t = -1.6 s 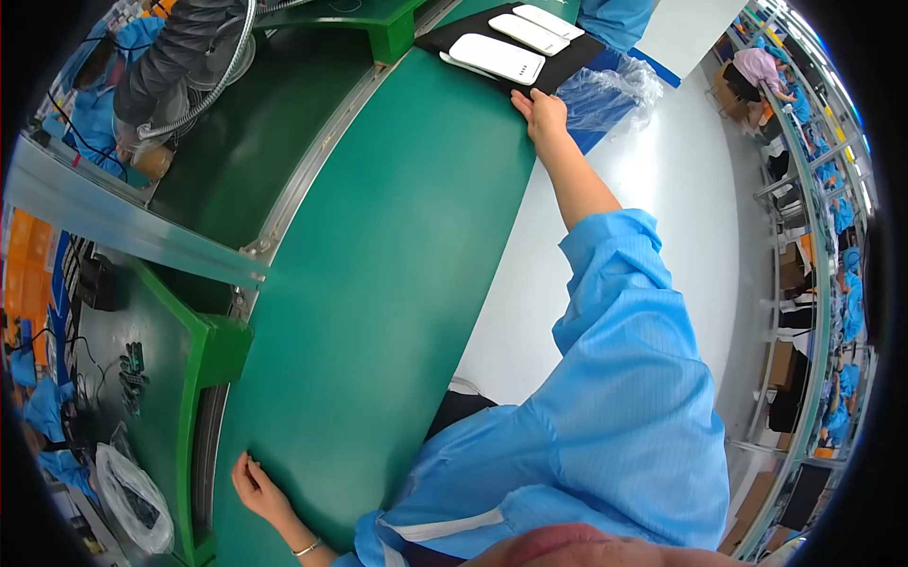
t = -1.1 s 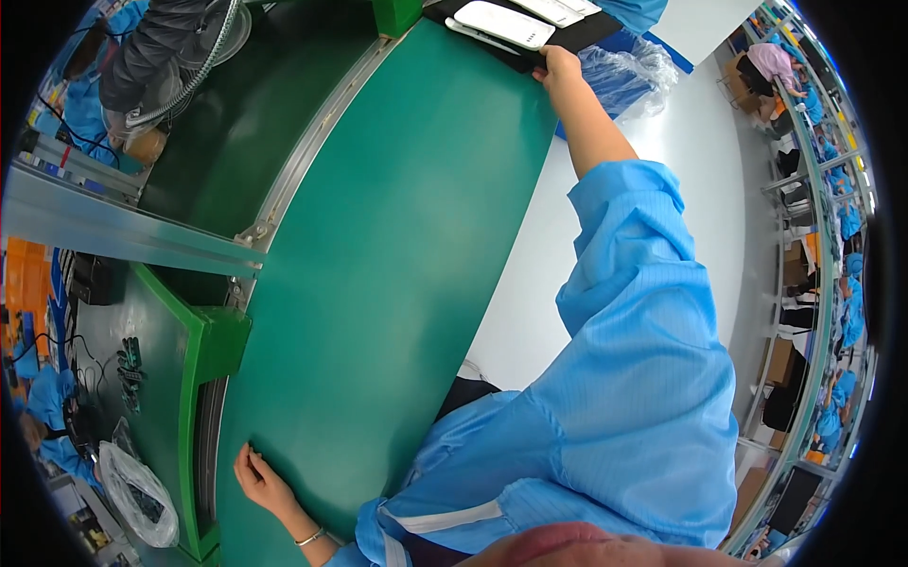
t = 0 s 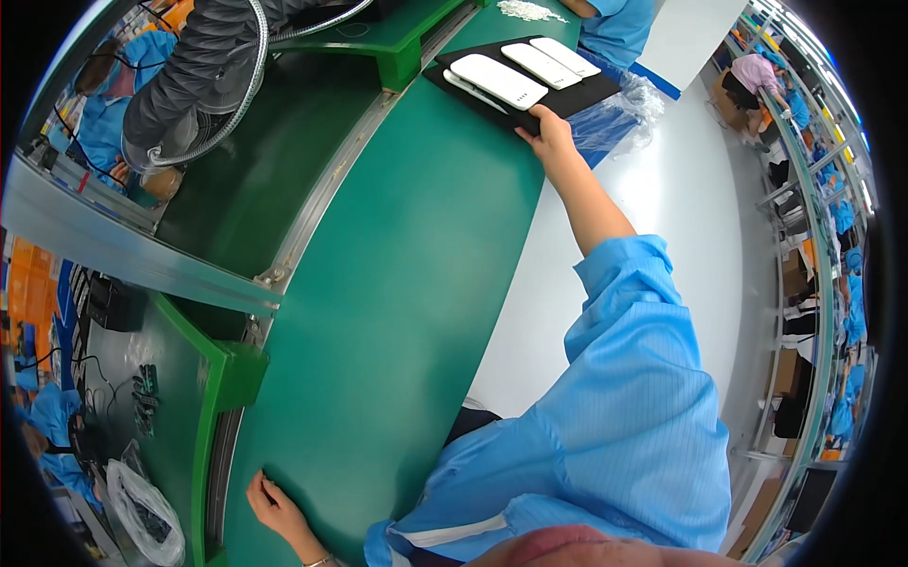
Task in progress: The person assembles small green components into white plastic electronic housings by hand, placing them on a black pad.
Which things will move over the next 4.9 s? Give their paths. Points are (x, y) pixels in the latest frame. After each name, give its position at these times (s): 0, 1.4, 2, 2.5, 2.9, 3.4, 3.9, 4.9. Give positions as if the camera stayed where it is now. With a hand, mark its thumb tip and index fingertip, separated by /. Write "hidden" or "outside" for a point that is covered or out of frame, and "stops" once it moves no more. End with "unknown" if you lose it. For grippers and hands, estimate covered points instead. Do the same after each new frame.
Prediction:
black foam pad: (525, 79) (433, 299) (436, 323) (440, 389) (360, 440) (344, 446) (320, 470) (330, 462)
black foam pad: hidden (414, 376) (432, 390) (376, 362) (297, 438) (295, 452) (309, 499) hidden
white plastic housing: (566, 57) (368, 242) (352, 291) (375, 440) (335, 528) (321, 535) (289, 548) (311, 544)
white plastic housing: (539, 65) (432, 272) (428, 301) (457, 391) (350, 457) (334, 463) (308, 497) (318, 502)
white plastic housing: (498, 81) (520, 337) (530, 342) (563, 346) (383, 368) (353, 377) (337, 450) (330, 453)
left hand: (266, 485)/(260, 476) (409, 425)/(400, 399) (421, 448)/(393, 423) (524, 498)/(533, 484) (473, 494)/(475, 466) (401, 553)/(365, 549) outside/(291, 560) (151, 525)/(141, 511)
right hand: (529, 108)/(533, 103) (560, 301)/(534, 278) (556, 311)/(531, 289) (538, 318)/(484, 298) (313, 371)/(280, 359) (374, 391)/(357, 355) (375, 428)/(361, 388) (146, 408)/(134, 390)

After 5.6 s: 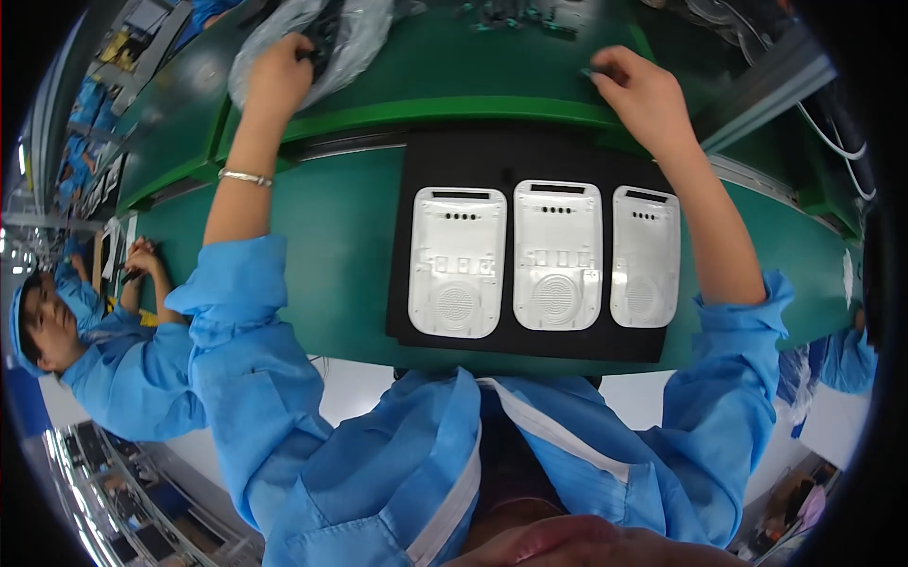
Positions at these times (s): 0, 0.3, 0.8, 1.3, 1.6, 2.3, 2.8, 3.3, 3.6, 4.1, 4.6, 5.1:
small green component: (590, 72) (603, 96) (646, 211) (627, 216) (628, 220) (631, 233) stops
small green component: hidden hidden (365, 145) (440, 207) (479, 216) (518, 221) (552, 196) (544, 205) stops
small green component: hidden (296, 50) (381, 176) (464, 255) (487, 271) (509, 281) (468, 255) (458, 239) stops
left hand: (301, 60)/(303, 44) (299, 62)/(298, 46) (357, 177)/(355, 152) (435, 244)/(438, 216) (464, 259)/(468, 231) (510, 272)/(511, 247) (458, 242)/(458, 228) (442, 229)/(445, 220) (446, 232)/(451, 224) (440, 249)/(450, 231) (461, 279)/(442, 229) (491, 265)/(488, 217)
right hand: (598, 78)/(597, 60) (623, 106)/(619, 90) (664, 219)/(662, 209) (647, 225)/(643, 216) (615, 243)/(610, 224) (526, 262)/(520, 232) (563, 218)/(561, 203) (560, 233)/(553, 224) (560, 229)/(553, 221) (564, 238)/(554, 222) (480, 274)/(478, 227) (557, 258)/(562, 215)

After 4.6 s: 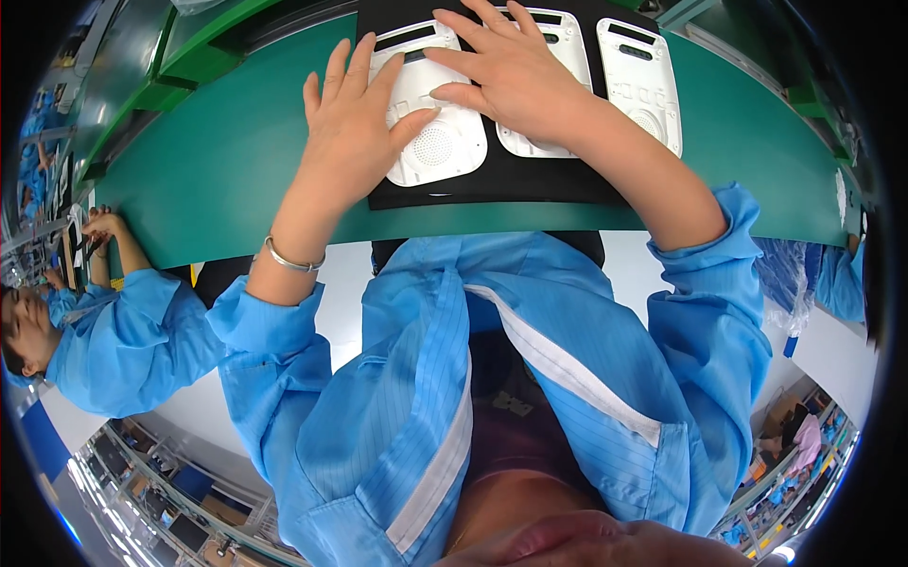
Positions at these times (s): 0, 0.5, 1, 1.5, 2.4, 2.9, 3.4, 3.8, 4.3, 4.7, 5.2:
black foam pad: (514, 99) (514, 99) (514, 99) (514, 99) (282, 162) (244, 149) stops
white plastic housing: (426, 103) (426, 103) (426, 103) (426, 103) (193, 191) (86, 257) stops
white plastic housing: (542, 82) (542, 82) (542, 82) (542, 82) (258, 151) (92, 246) stops
white plastic housing: (640, 89) (640, 89) (640, 89) (640, 89) (347, 119) (257, 129) stops
small green component: (636, 51) (636, 51) (636, 51) (636, 51) (361, 63) (272, 100) (272, 100) (272, 100) hidden hidden hidden
small green component: (521, 35) (521, 33) (521, 33) (521, 33) (268, 104) (199, 137) hidden hidden hidden hidden hidden
small green component: (414, 55) (414, 55) (414, 55) (414, 55) (194, 153) hidden hidden hidden hidden hidden hidden
small green component: hidden hidden hidden hidden hidden hidden outside outside (634, 41) (627, 61) (644, 70)
left hand: (426, 113)/(396, 57) (460, 87)/(450, 31) (514, 79)/(503, 29) (355, 97)/(352, 63) (184, 221)/(175, 203) (164, 82)/(162, 64) outside outside outside outside outside
right hand: (448, 96)/(440, 48) (545, 80)/(545, 34) (624, 78)/(631, 39) (686, 88)/(689, 67) (421, 135)/(416, 126) (355, 84)/(337, 69) outside outside (650, 50)/(645, 40) (642, 71)/(637, 60) (667, 85)/(657, 72)

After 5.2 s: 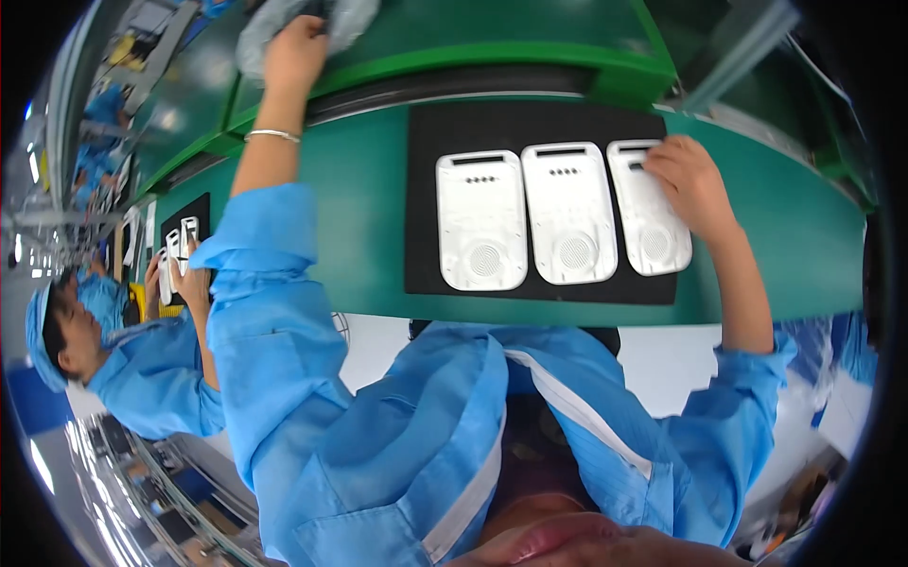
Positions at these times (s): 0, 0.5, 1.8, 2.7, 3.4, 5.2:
small green component: hidden (282, 51) (455, 173) (468, 175) (471, 181) hidden
left hand: (320, 37)/(313, 25) (299, 54)/(287, 47) (444, 178)/(449, 165) (452, 186)/(459, 169) (382, 142)/(377, 132) (533, 210)/(527, 168)
right hand: (662, 175)/(653, 165) (639, 155)/(628, 142) (561, 171)/(554, 161) (555, 182)/(541, 167) (487, 216)/(479, 180) (611, 181)/(615, 152)

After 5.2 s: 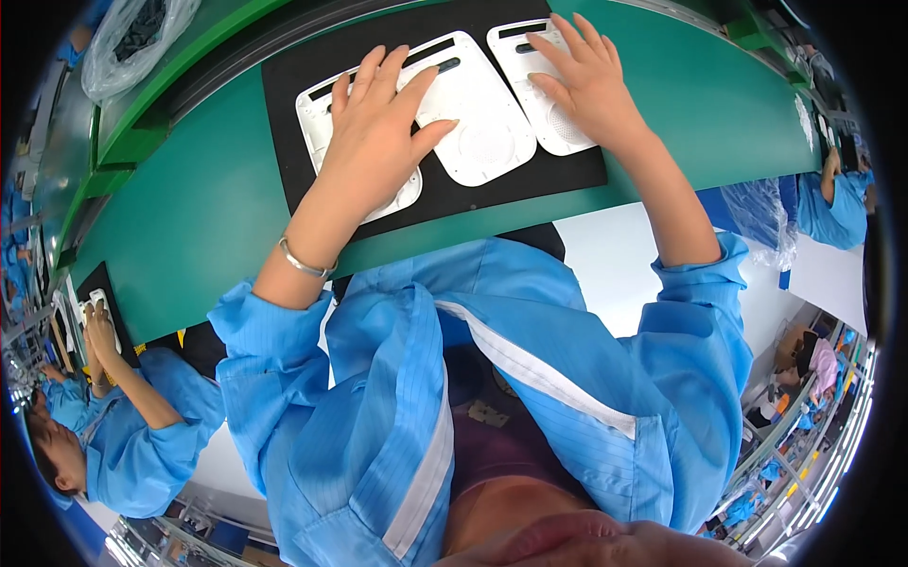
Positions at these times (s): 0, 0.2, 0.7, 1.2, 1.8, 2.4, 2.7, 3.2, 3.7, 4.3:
black foam pad: (433, 120) (433, 120) (309, 168) (213, 225) (146, 209) (159, 213) stops
white plastic housing: (355, 146) (355, 146) (216, 221) (144, 303) (111, 249) (108, 260) stops
white plastic housing: (465, 109) (465, 109) (305, 158) (195, 243) (139, 227) stops
white plastic housing: (545, 88) (545, 88) (395, 131) (243, 194) (173, 185) (175, 204) stops
small green component: (528, 47) (528, 47) (391, 78) (241, 145) (167, 156) (169, 169) stops
small green component: (444, 65) (444, 65) (288, 127) (181, 206) (133, 197) (136, 209) stops
small green component: hidden hidden (204, 180) (136, 262) (110, 226) (112, 239) stops
left hand: (445, 124)/(428, 75) (389, 121)/(382, 80) (345, 236)/(354, 208) (333, 236)/(334, 203) (199, 223)/(192, 183) (616, 128)/(617, 14) unknown
right hand: (538, 77)/(537, 44) (572, 62)/(574, 32) (473, 96)/(468, 68) (330, 153)/(316, 116) (365, 128)/(337, 116) (382, 141)/(355, 133) (379, 144)/(349, 132) (393, 135)/(362, 125) (367, 132)/(349, 116) (398, 67)/(374, 52)

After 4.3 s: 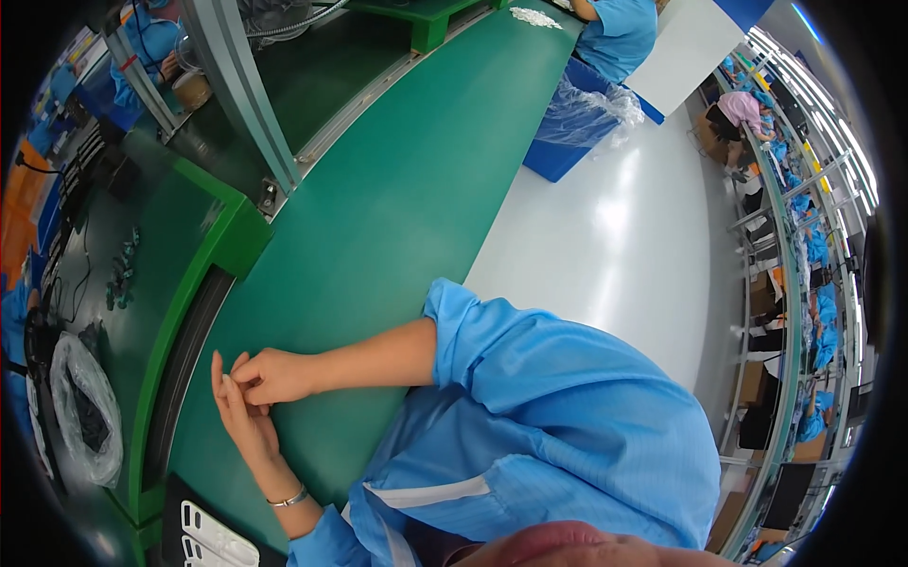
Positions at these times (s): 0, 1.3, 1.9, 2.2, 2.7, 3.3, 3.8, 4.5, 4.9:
left hand: (225, 379)/(220, 354) (245, 394)/(238, 371) (244, 396)/(238, 379) stops
right hand: (246, 398)/(229, 398) (257, 416)/(243, 408) (257, 418)/(239, 410) (257, 417)/(240, 411) (255, 416)/(240, 409) (255, 415)/(241, 408) (255, 413)/(241, 410) (264, 394)/(246, 395) (266, 393)/(247, 395)

